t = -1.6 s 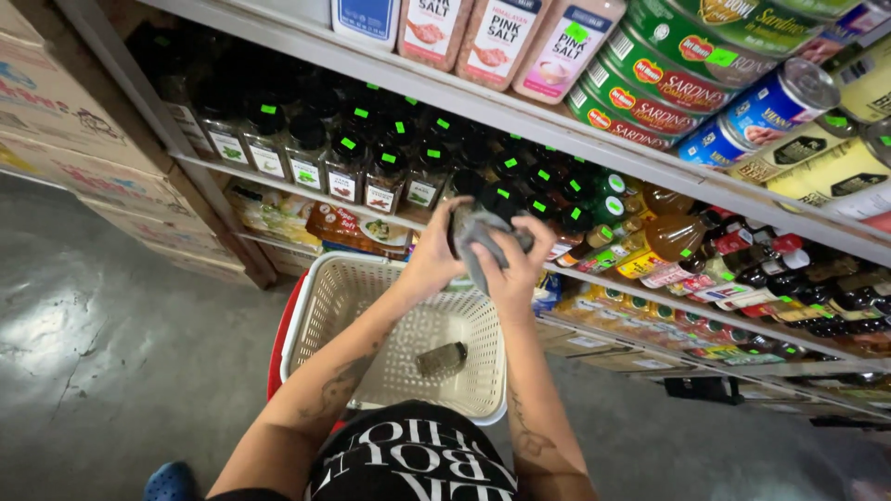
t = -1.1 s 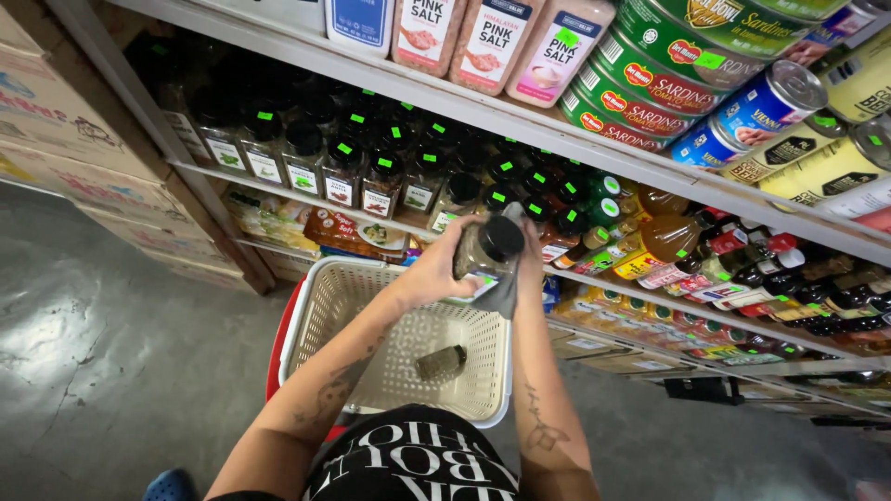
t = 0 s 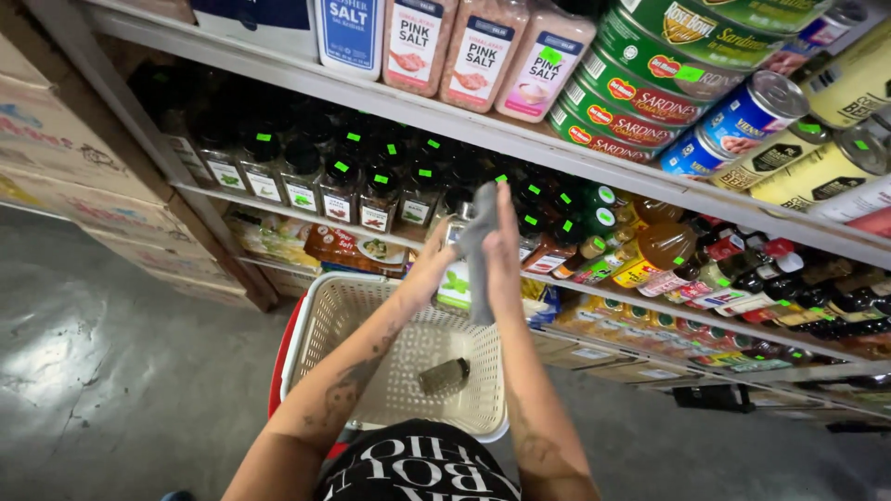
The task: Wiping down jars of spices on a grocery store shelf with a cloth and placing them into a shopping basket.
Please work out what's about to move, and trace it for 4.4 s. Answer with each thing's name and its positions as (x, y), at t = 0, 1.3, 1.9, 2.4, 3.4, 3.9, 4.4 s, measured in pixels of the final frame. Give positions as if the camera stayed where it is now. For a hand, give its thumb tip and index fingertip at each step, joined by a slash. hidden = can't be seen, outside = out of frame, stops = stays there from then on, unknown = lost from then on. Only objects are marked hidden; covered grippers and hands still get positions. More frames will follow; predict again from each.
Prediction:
gray cloth: (480, 250) (503, 299) (487, 283) (513, 265) (480, 288) (493, 279) (480, 259)
basil jar with plain black lid: (459, 264) (482, 273) (461, 248) (474, 261) (473, 254) (467, 240) (449, 238)
left hand: (459, 242)/(449, 214) (475, 246)/(468, 221) (462, 233)/(446, 201) (482, 281)/(468, 213) (478, 259)/(458, 218) (448, 223)/(440, 218) (433, 223)/(438, 220)
right hand: (491, 239)/(499, 195) (528, 247)/(504, 232) (517, 255)/(506, 238) (526, 246)/(512, 238) (502, 261)/(516, 228) (512, 271)/(513, 246) (485, 251)/(491, 224)

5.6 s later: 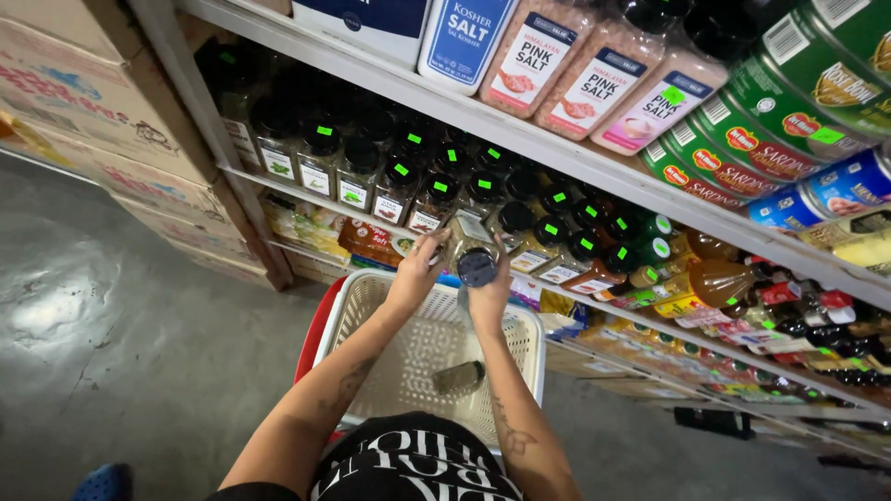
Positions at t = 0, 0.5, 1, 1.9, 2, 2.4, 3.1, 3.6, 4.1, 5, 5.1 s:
gray cloth: (466, 296) (463, 290) (459, 284) (451, 286) (451, 287) (450, 283) hidden hidden (474, 359) (453, 408) (458, 403)
basil jar with plain black lid: (472, 248) (466, 245) (465, 232) (471, 219) (471, 219) (476, 213) (478, 203) (480, 200) (481, 216) stops
left hand: (446, 263)/(446, 232) (442, 258)/(441, 231) (447, 250)/(439, 237) (445, 255)/(447, 238) (447, 254)/(447, 237) (450, 253)/(449, 228) (449, 254)/(450, 219) (453, 257)/(455, 220) (430, 347)/(432, 329) (442, 381)/(437, 381) (442, 366)/(440, 370)
right hand: (467, 266)/(499, 239) (464, 266)/(488, 257) (463, 258)/(483, 251) (451, 275)/(474, 245) (450, 274)/(474, 244) (451, 272)/(477, 238) (452, 265)/(480, 230) (453, 264)/(480, 229) (478, 332)/(484, 330) (458, 380)/(459, 385) (456, 376)/(455, 379)

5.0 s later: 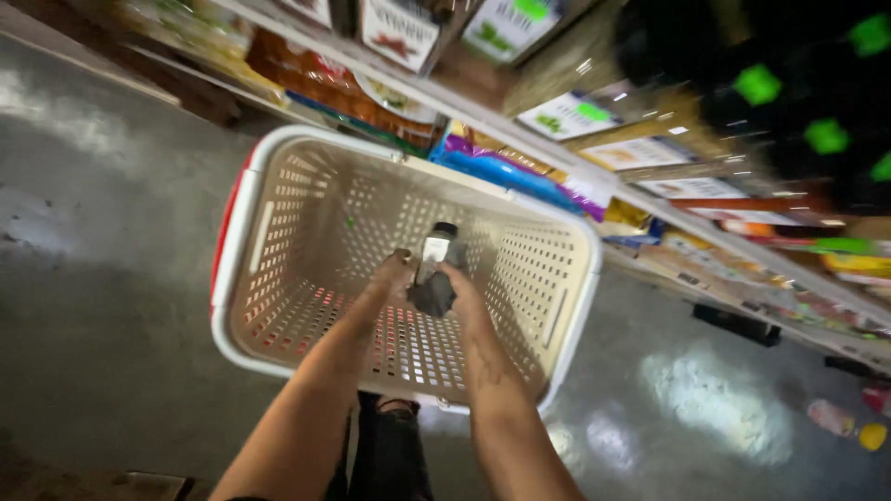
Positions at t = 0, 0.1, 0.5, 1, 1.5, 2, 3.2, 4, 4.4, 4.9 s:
gray cloth: (433, 294) (440, 296) (492, 267) (632, 240) (681, 276) (630, 280) (635, 275) (669, 412) (615, 406) (573, 262)
basil jar with green sticker on lid: (437, 253) (429, 254) (444, 233) (567, 264) (637, 237) (633, 213) (677, 187) (647, 169) (625, 121) (677, 164)
left hand: (421, 260)/(416, 257) (420, 251)/(418, 252) (431, 222)/(439, 223) (597, 337)/(582, 198) (616, 337)/(617, 168) (637, 264)/(622, 131) (735, 229)/(693, 132) (693, 101)/(685, 110) (643, 77)/(626, 126) (702, 124)/(686, 84)
right hand: (442, 262)/(443, 264) (439, 264)/(437, 263) (473, 297)/(482, 266) (652, 241)/(712, 164) (707, 282)/(765, 178) (675, 286)/(759, 215) (793, 225)/(779, 150) (848, 336)/outside (762, 328)/(874, 161) (686, 221)/(680, 167)

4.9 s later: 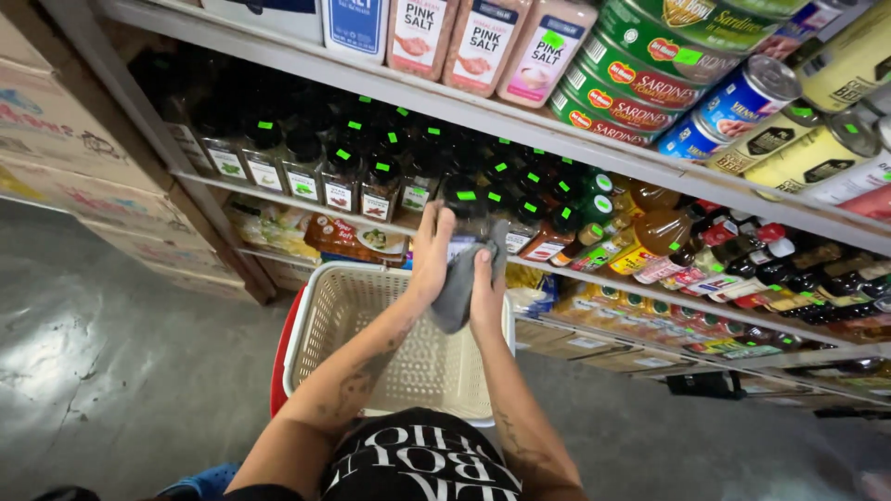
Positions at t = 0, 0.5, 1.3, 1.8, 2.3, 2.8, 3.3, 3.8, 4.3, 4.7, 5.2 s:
gray cloth: (462, 285) (457, 279) (491, 277) (477, 301) (490, 292) (464, 278) (466, 304) (455, 278) (487, 264) (463, 300) (492, 298)
basil jar with green sticker on lid: (464, 227) (448, 226) (470, 250) (464, 237) (465, 247) (465, 220) (457, 231) (457, 224) (470, 241) (472, 238) (480, 266)
left hand: (445, 209)/(454, 205) (431, 194)/(445, 208) (476, 232)/(465, 209) (453, 211)/(454, 189) (459, 219)/(463, 200) (476, 233)/(459, 209) (443, 225)/(442, 206) (461, 241)/(437, 210) (475, 247)/(451, 218) (463, 235)/(455, 210) (481, 236)/(462, 225)
right hand: (490, 251)/(496, 239) (483, 244)/(488, 225) (519, 211)/(499, 219) (498, 238)/(474, 224) (505, 216)/(471, 211) (500, 230)/(501, 211) (520, 251)/(485, 233) (483, 233)/(492, 205) (521, 223)/(511, 226) (505, 247)/(489, 229) (515, 243)/(495, 247)

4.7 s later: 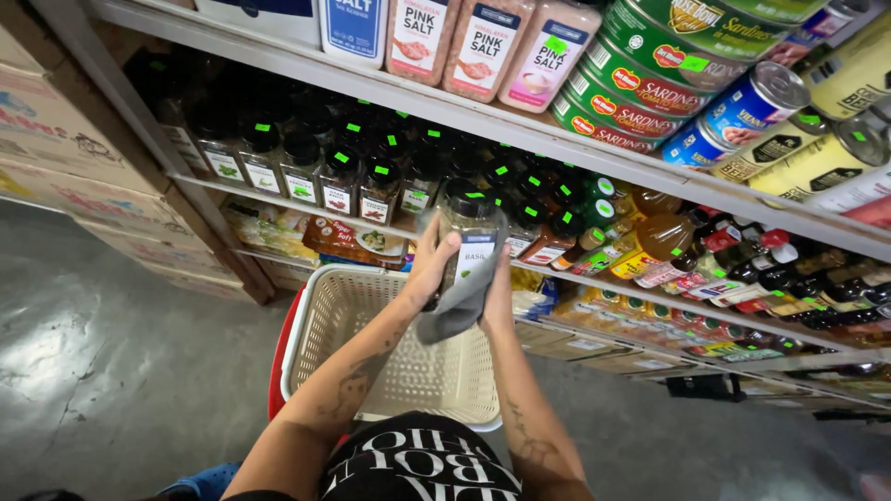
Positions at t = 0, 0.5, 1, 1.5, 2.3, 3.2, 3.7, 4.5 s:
gray cloth: (459, 306) (489, 304) (448, 340) (459, 310) (434, 337) (410, 302) stops
basil jar with green sticker on lid: (469, 244) (479, 272) (472, 261) (467, 227) (426, 264) (392, 225) (392, 211) (388, 195)
left hand: (460, 241)/(452, 216) (478, 242)/(460, 231) (460, 230)/(453, 210) (456, 223)/(457, 218) (428, 291)/(421, 239) (385, 253)/(382, 216) (389, 242)/(381, 218) (386, 253)/(387, 229)
right hand: (501, 253)/(486, 235) (512, 249)/(492, 252) (502, 273)/(486, 262) (490, 232)/(494, 214) (427, 292)/(451, 267) (411, 258)/(433, 235) (410, 250)/(431, 239) (404, 260)/(420, 233)

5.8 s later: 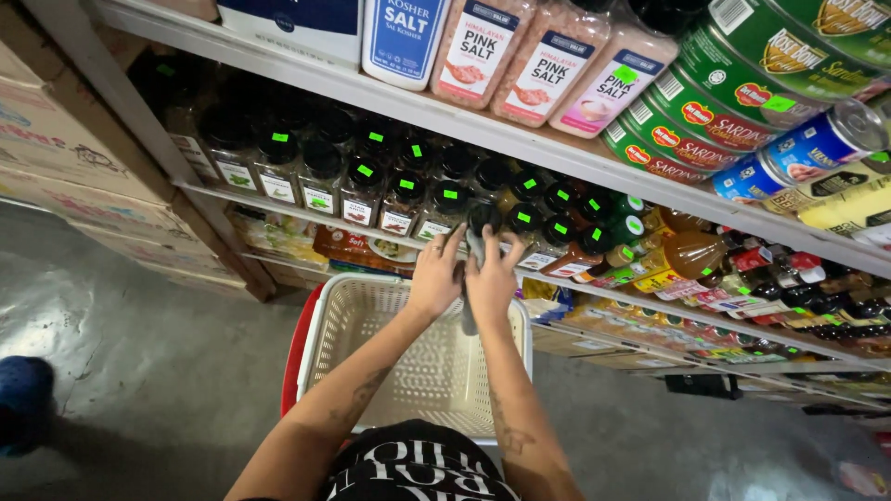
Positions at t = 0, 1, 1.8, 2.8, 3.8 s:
gray cloth: (471, 285) (424, 411) (432, 372) (458, 286) (416, 424)
green-label herb jar with black lid: (482, 228) (419, 388) (370, 398) stops
herb jar with black lid: (490, 177) (490, 177) (490, 177) (469, 234) (410, 401)
left hand: (459, 267)/(459, 225) (419, 380)/(418, 377) (418, 327)/(428, 323) (438, 258)/(459, 259) (398, 378)/(415, 394)
right hand: (473, 254)/(489, 225) (420, 381)/(424, 365) (438, 334)/(439, 334) (455, 262)/(473, 232) (420, 382)/(414, 383)

